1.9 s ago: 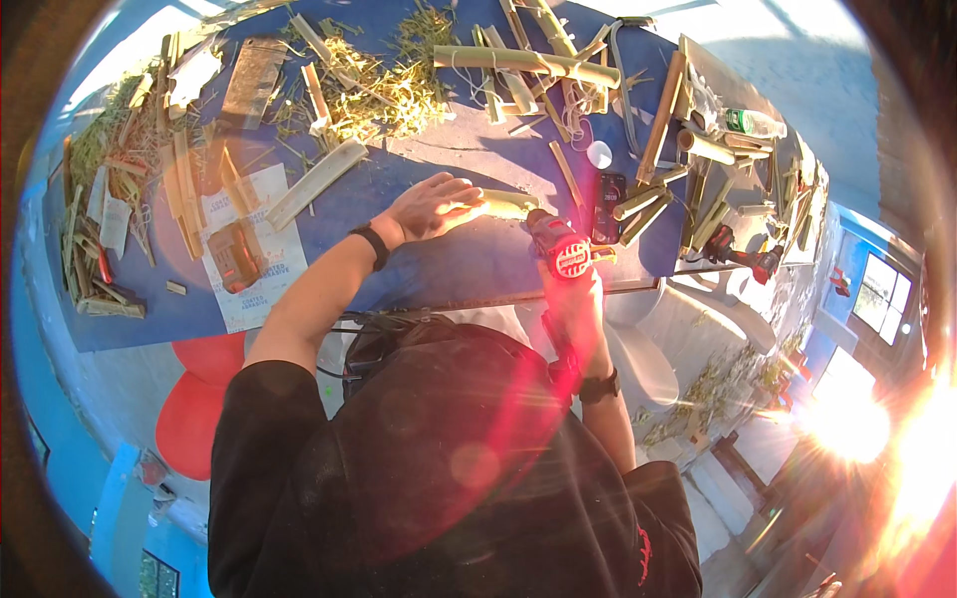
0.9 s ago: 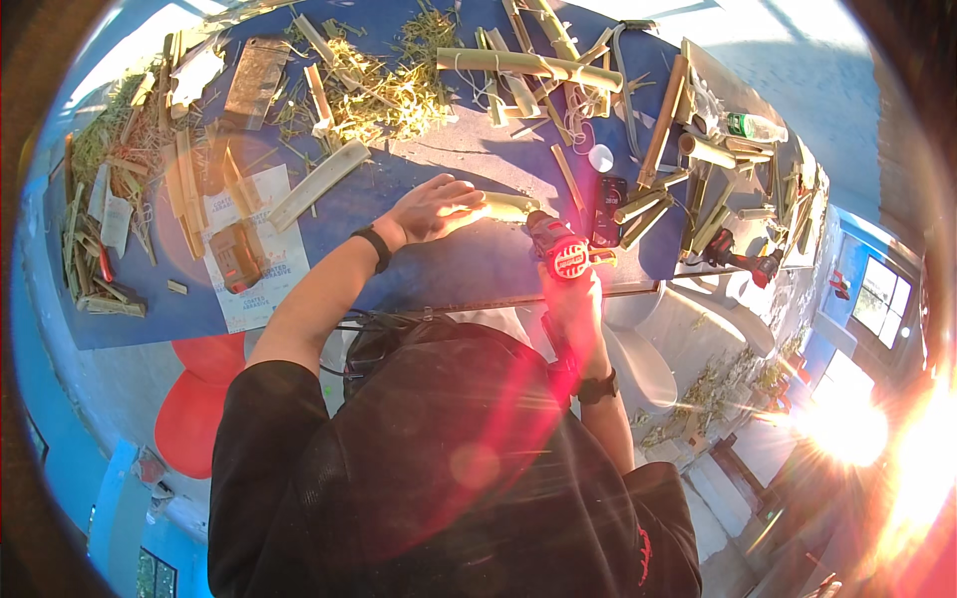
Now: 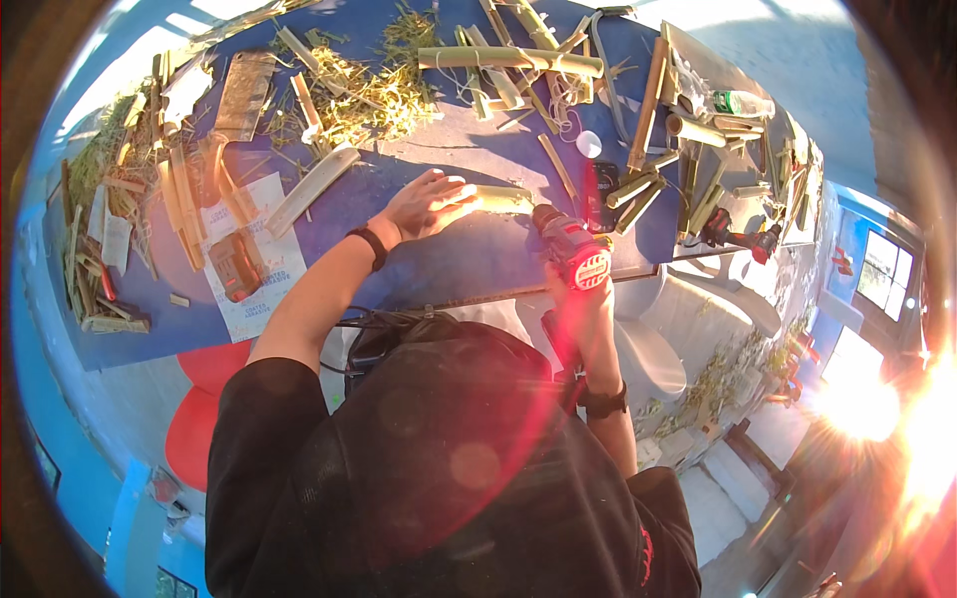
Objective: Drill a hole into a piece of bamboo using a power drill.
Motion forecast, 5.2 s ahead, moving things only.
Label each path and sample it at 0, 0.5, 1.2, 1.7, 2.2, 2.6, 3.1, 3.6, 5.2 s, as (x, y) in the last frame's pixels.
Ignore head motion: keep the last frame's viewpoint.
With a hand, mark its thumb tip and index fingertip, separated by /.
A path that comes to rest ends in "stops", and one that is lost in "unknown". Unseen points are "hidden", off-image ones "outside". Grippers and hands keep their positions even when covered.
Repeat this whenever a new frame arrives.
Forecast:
red and grey cordless drill: (574, 251) (568, 257) (536, 262) (528, 259) (523, 256) (527, 254) stops
right hand: (549, 264)/(564, 258) (543, 266)/(560, 260) (525, 281)/(532, 268) (521, 279)/(537, 275) (518, 279)/(542, 273) (517, 276)/(539, 274) (526, 274)/(531, 266) (520, 278)/(520, 268) (519, 274)/(525, 270)

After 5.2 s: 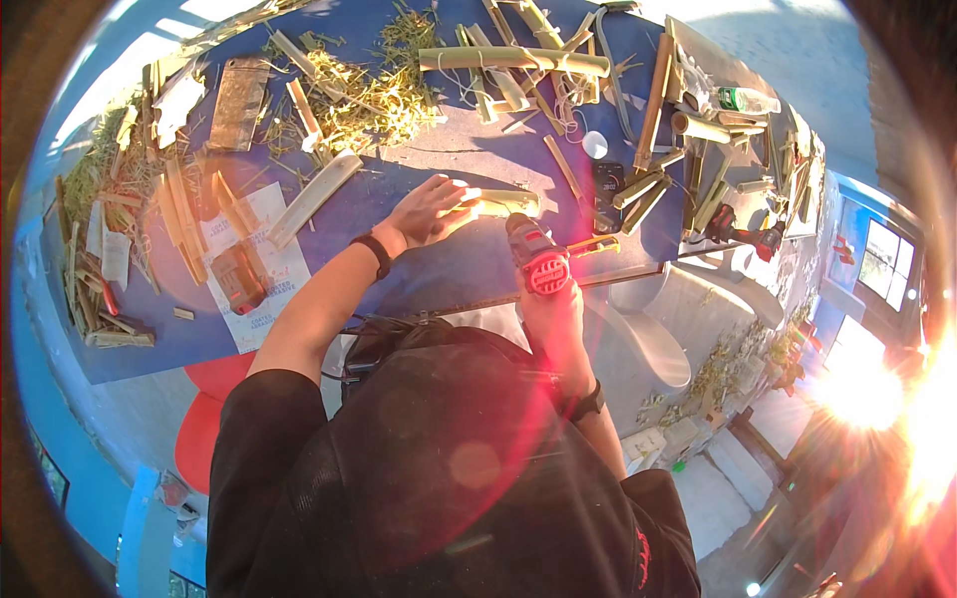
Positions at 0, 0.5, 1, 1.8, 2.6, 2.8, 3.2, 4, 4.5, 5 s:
red and grey cordless drill: (540, 259) (542, 251) (544, 246) stops
right hand: (527, 278)/(532, 274) (525, 267)/(537, 267) (524, 265)/(539, 259) (522, 257)/(537, 256) (521, 255)/(536, 256) (522, 255)/(535, 255) (520, 255)/(534, 260) (519, 253)/(532, 250) stops

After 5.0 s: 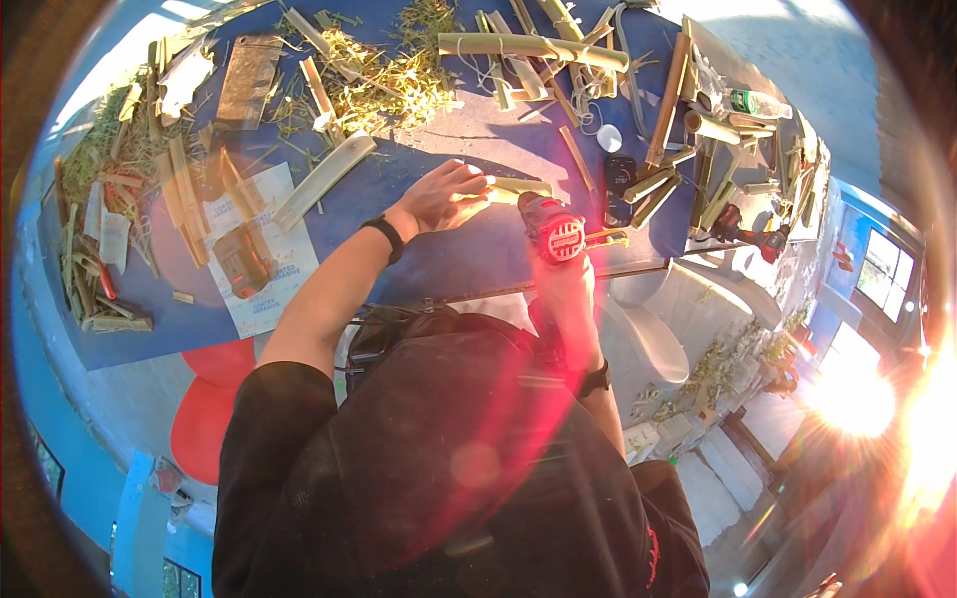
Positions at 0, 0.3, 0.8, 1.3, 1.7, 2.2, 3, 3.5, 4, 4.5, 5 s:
red and grey cordless drill: (555, 230) (571, 249) (581, 272) (552, 277) (529, 271) (516, 258) (518, 253) stops
short green bamboo tube: (505, 190) (506, 193) (507, 193) (491, 190) stops
left hand: (476, 206)/(490, 197) (476, 211)/(490, 198) (476, 206)/(491, 196) (450, 204)/(458, 174) (451, 210)/(449, 183) (455, 211)/(449, 188) (453, 212)/(466, 184) stops
right hand: (530, 244)/(544, 242) (545, 260)/(561, 254) (554, 283)/(572, 272) (527, 293)/(539, 291) (513, 291)/(524, 281) (501, 277)/(515, 267) (504, 274)/(514, 261) stops

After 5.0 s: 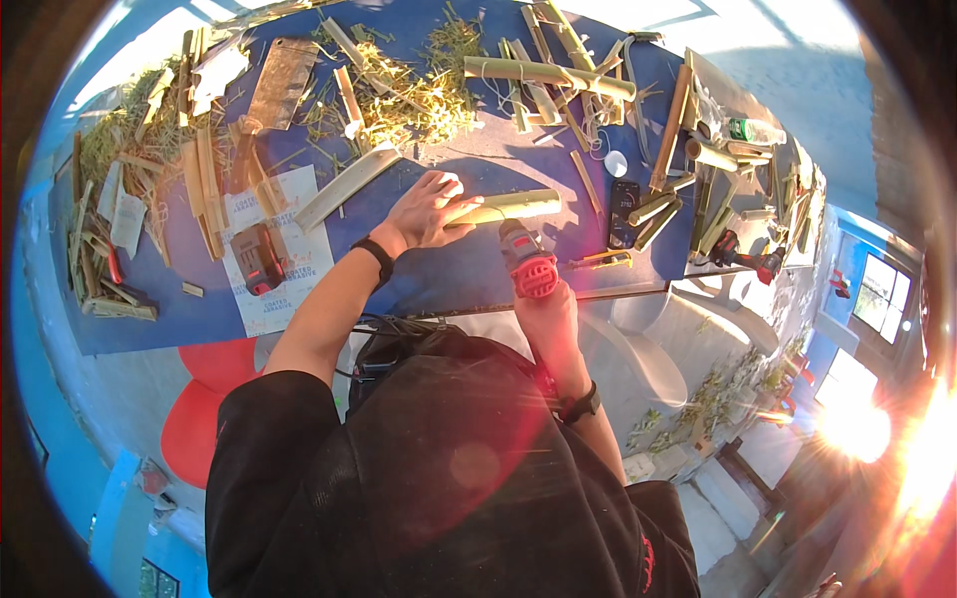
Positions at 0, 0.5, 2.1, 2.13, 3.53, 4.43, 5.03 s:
red and grey cordless drill: (528, 263) (537, 251) (537, 246) (537, 246) (543, 248) (546, 252) (570, 262)
right hand: (520, 286)/(522, 276) (525, 273)/(534, 273) (519, 265)/(533, 272) (519, 266)/(534, 272) (521, 269)/(538, 268) (524, 271)/(540, 272) (541, 279)/(557, 262)

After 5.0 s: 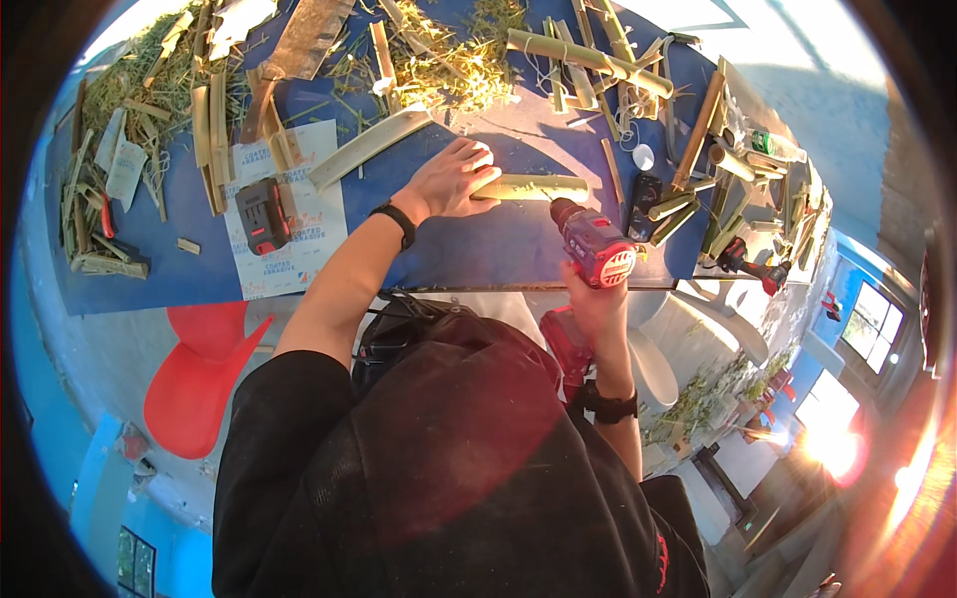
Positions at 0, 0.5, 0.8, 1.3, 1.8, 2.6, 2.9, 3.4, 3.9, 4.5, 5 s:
red and grey cordless drill: (595, 248) (556, 245) (547, 242) (545, 240) (544, 240) (545, 238) (546, 233) (555, 225) stops
right hand: (565, 262)/(581, 247) (532, 259)/(546, 261) (525, 259)/(538, 258) (525, 256)/(537, 254) (525, 254)/(537, 257) (523, 253)/(536, 253) stops

